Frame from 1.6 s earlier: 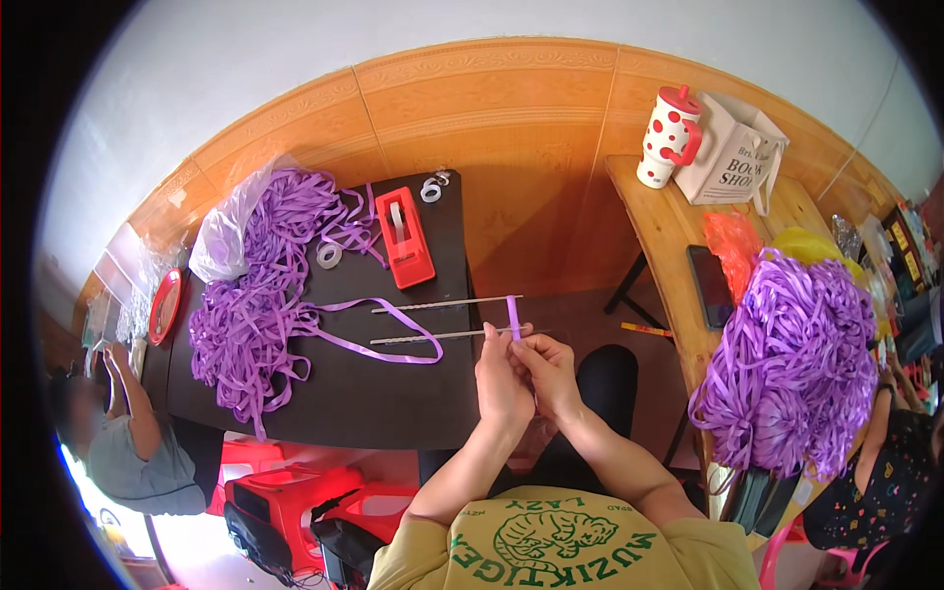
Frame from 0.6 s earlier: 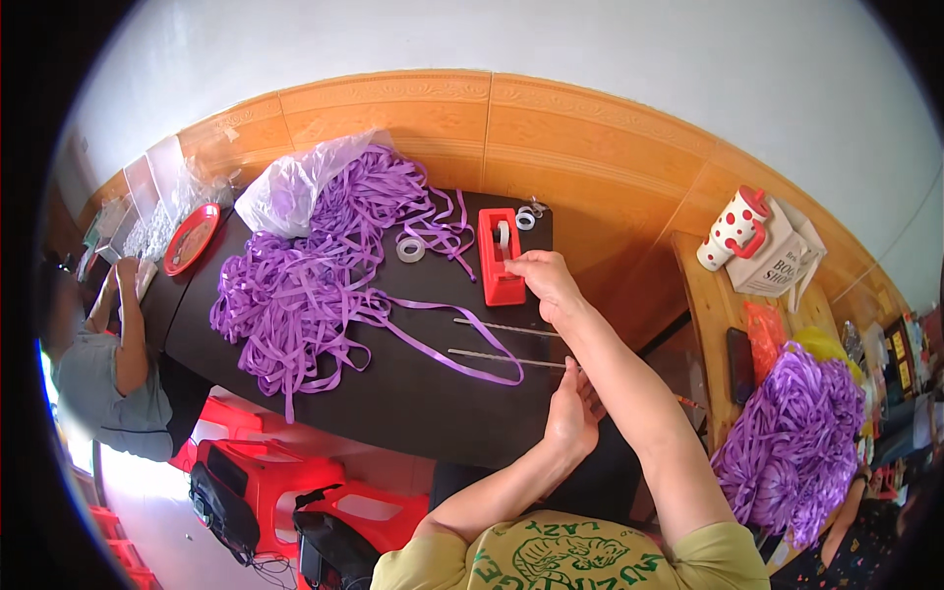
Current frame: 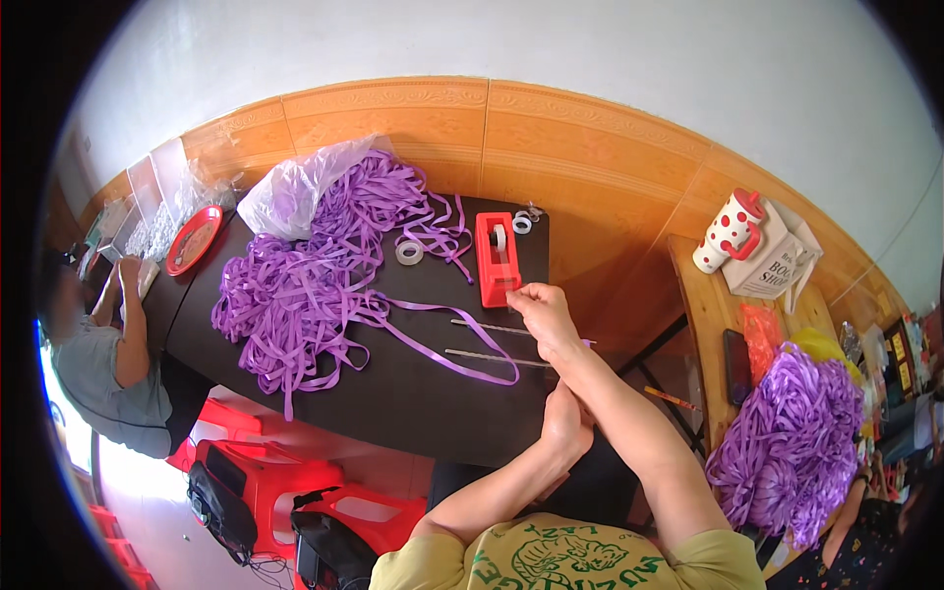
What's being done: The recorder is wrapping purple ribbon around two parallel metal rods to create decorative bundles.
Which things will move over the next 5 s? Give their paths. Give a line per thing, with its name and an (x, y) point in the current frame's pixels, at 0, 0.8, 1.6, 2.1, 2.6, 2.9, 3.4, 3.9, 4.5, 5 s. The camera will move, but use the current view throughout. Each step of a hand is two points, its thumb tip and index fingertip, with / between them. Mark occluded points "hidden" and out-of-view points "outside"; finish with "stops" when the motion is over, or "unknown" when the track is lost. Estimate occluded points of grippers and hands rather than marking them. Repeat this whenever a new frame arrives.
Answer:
purple ribbon: (588, 344) (585, 364) (578, 363) (578, 361) (576, 358) (577, 358) (577, 365) (583, 354) (586, 360) (586, 361)
left hand: (569, 370)/(588, 363) (560, 361)/(583, 367) (570, 349)/(572, 356) (570, 352)/(572, 356) (570, 353)/(570, 357) (568, 351)/(571, 359) (574, 363)/(579, 363) (581, 364)/(583, 361) stops
right hand: (509, 292)/(512, 302) (600, 345)/(604, 355) (586, 352)/(582, 360) (585, 353)/(589, 358) (608, 329)/(596, 347) (593, 357)/(590, 360) (575, 361)/(569, 363) (590, 331)/(582, 323) (577, 355)/(568, 359) (585, 358)/(582, 359)

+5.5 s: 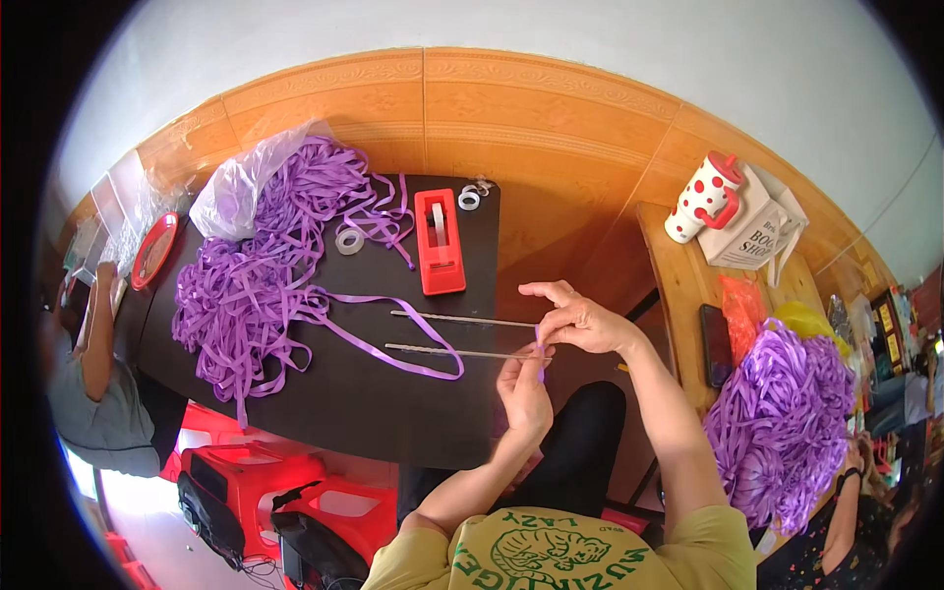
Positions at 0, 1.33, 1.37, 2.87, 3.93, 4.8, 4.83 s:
purple ribbon: (437, 338) (437, 338) (437, 338) (488, 389) (554, 427) stops
left hand: (536, 350)/(540, 346) (573, 432)/(577, 430) (575, 441)/(579, 440) (413, 364)/(411, 355) (556, 428)/(556, 412) (560, 419)/(569, 411) (558, 420)/(567, 412)
right hand: (550, 345)/(548, 347) (543, 341)/(544, 347) (549, 338)/(550, 346) (514, 442)/(492, 433) (574, 421)/(578, 407) (585, 414)/(581, 408) (584, 414)/(581, 407)

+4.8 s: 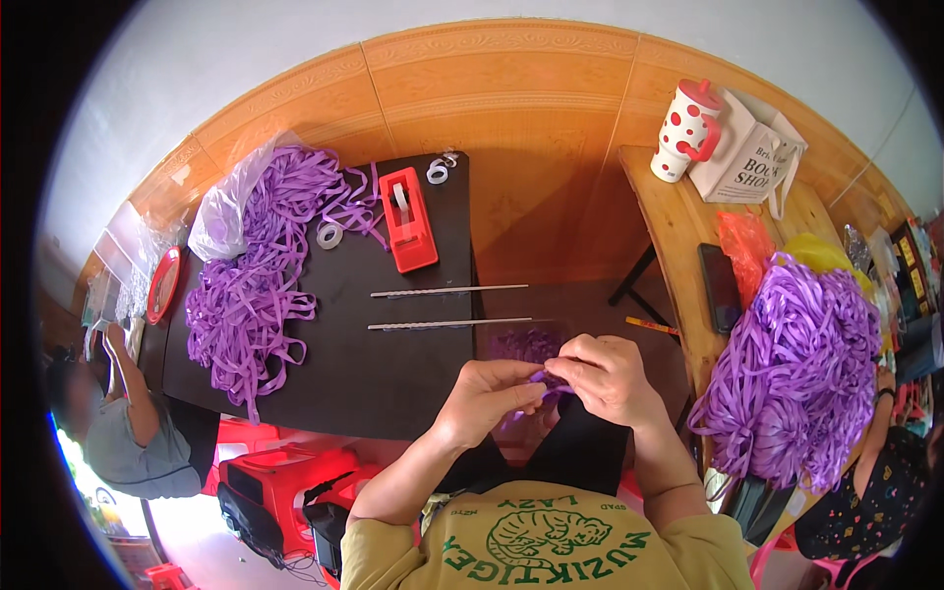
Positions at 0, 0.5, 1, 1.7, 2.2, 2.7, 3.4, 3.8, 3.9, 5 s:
purple ribbon: (541, 385) (540, 386) (549, 339) (521, 308) (522, 325) (518, 322) (518, 335) (521, 348) stops
left hand: (537, 383)/(548, 374) (524, 379)/(545, 382) (557, 357)/(563, 356) (522, 316)/(528, 313) (519, 320)/(521, 315) (519, 331)/(523, 330) (517, 376)/(517, 374) (523, 378)/(521, 377) (523, 386)/(521, 387) (514, 417)/(513, 411)
right hand: (567, 375)/(557, 368) (566, 373)/(559, 365) (558, 327)/(554, 319) (524, 306)/(523, 300) (518, 349)/(519, 349) (523, 374)/(524, 374) (518, 381)/(518, 386) (520, 410)/(520, 412) (522, 408)/(521, 410) (519, 416)/(520, 417)

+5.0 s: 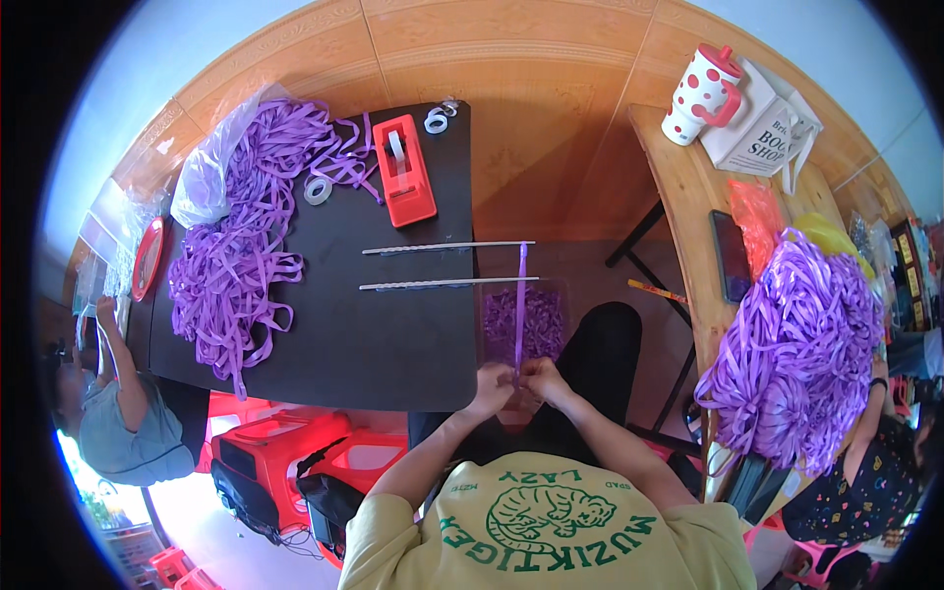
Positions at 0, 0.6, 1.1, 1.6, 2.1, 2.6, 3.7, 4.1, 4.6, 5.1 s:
purple ribbon: (521, 310) (531, 319) (526, 327) (525, 275) (525, 319) (526, 278) (513, 207) (525, 252) (529, 263) (522, 251)
left hand: (513, 381)/(512, 375) (536, 338)/(535, 331) (531, 281)/(531, 281) (530, 276)/(528, 274) (526, 273)/(520, 262) (529, 290)/(535, 291) (476, 293)/(443, 204) (559, 344)/(566, 338) (526, 252)/(517, 229) (531, 243)/(528, 222)
right hand: (517, 379)/(518, 380) (516, 406)/(517, 400) (513, 419)/(516, 411) (512, 416)/(510, 412) (515, 418)/(510, 413) (517, 407)/(509, 401) (526, 259)/(534, 264) (518, 217)/(519, 233) (527, 237)/(521, 242) (529, 213)/(526, 221)

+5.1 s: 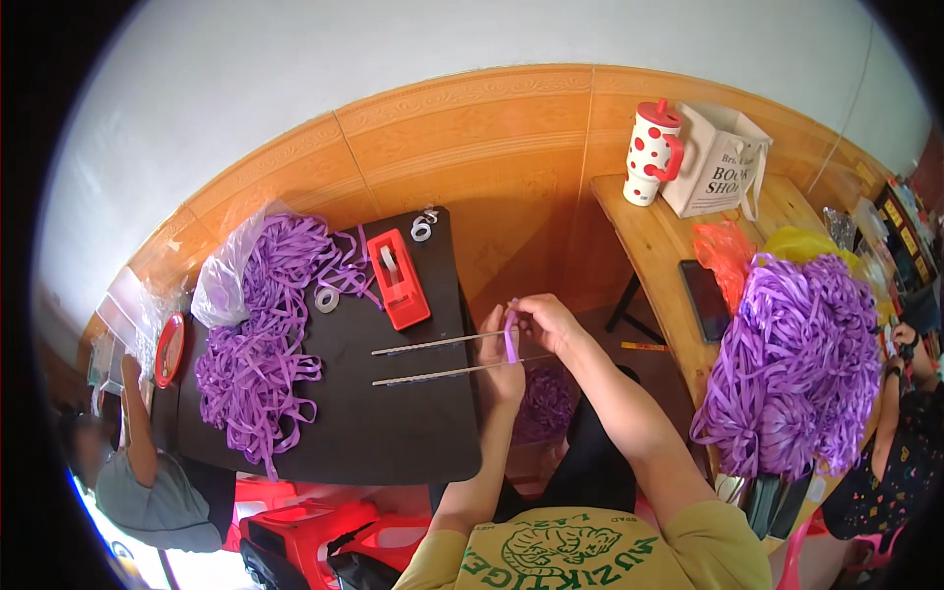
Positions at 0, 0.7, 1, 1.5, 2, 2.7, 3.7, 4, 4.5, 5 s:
purple ribbon: (510, 336) (509, 330) (513, 341) (510, 349) (510, 351) (514, 361) (517, 380) stops
left hand: (516, 329)/(511, 310) (509, 332)/(503, 312) (514, 328)/(510, 312) (520, 356)/(521, 351) (519, 366)/(522, 361) (519, 368)/(522, 362) (520, 387)/(525, 382) (521, 390)/(525, 389) (532, 417)/(542, 422) (535, 436)/(549, 443)
right hand: (513, 301)/(512, 308) (502, 291)/(503, 300) (508, 312)/(503, 316) (524, 370)/(524, 374) (546, 396)/(547, 388) (550, 407)/(543, 399) (530, 455)/(520, 447) (542, 435)/(536, 425) (537, 404)/(524, 387) (527, 408)/(523, 402)

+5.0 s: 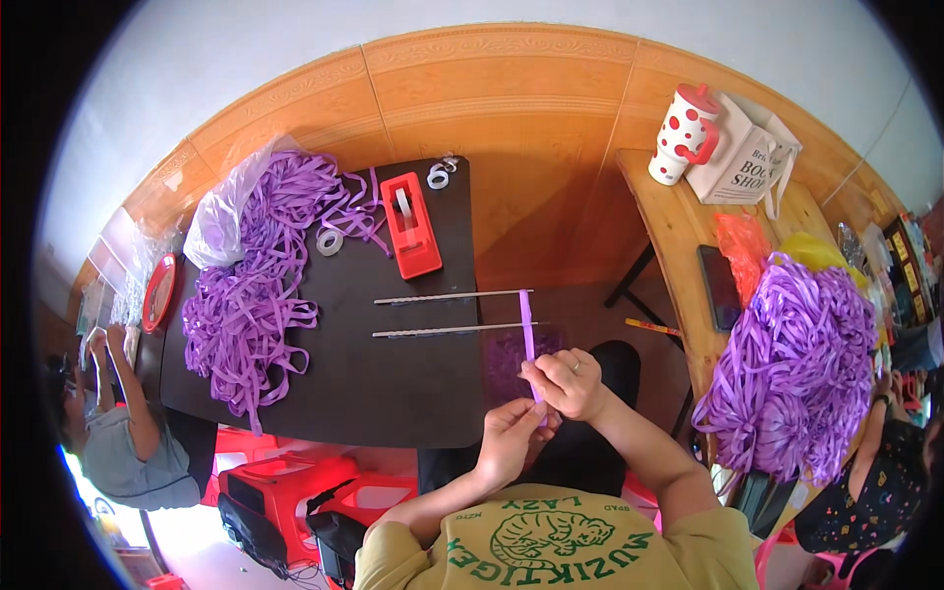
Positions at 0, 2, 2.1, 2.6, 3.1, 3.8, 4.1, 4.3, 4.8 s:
purple ribbon: (529, 342) (520, 310) (522, 310) (520, 309) (524, 313) (520, 314) (529, 314) (525, 316) hidden
left hand: (540, 405)/(553, 414) (520, 317)/(526, 305) (521, 319)/(527, 306) (516, 326)/(527, 313) (502, 322)/(531, 319) (496, 322)/(528, 317) (508, 322)/(536, 317) (511, 329)/(531, 326) (528, 329)/(545, 317)
right hand: (534, 375)/(532, 367) (527, 337)/(522, 321) (524, 341)/(520, 330) (527, 338)/(521, 345) (527, 339)/(521, 347) outside outside/(459, 587) (461, 262)/(451, 270) (418, 224)/(424, 230)

